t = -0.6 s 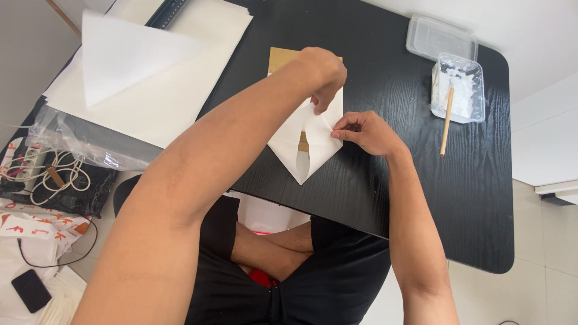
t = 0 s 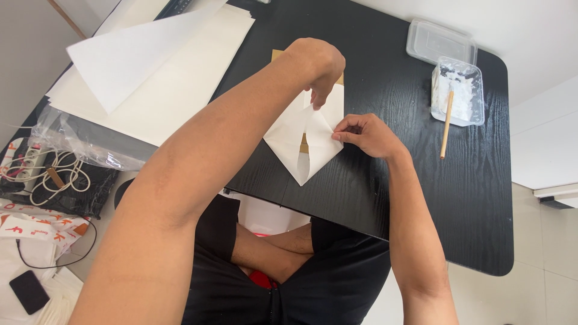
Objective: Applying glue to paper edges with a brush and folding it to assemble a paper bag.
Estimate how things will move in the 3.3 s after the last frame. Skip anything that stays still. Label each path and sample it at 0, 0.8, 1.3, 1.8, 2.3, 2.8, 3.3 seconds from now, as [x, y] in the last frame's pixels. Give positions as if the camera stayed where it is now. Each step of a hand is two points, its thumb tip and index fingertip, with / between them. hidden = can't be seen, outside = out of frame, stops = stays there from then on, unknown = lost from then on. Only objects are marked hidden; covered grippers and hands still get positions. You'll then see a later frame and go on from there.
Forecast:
white and brown paper bag: [305, 123] [303, 116] [299, 113] [299, 121] [298, 114] [299, 113] [303, 112]
left hand: [316, 108]/[313, 101] [278, 119]/[282, 120] [271, 128]/[270, 128] [270, 128]/[270, 126] [270, 126]/[270, 130] [275, 127]/[275, 126] [311, 82]/[313, 95]
right hand: [333, 136]/[333, 138] [331, 128]/[329, 128] [310, 94]/[310, 93] [281, 127]/[283, 123] [299, 104]/[304, 107] [317, 99]/[315, 96] [316, 128]/[315, 88]

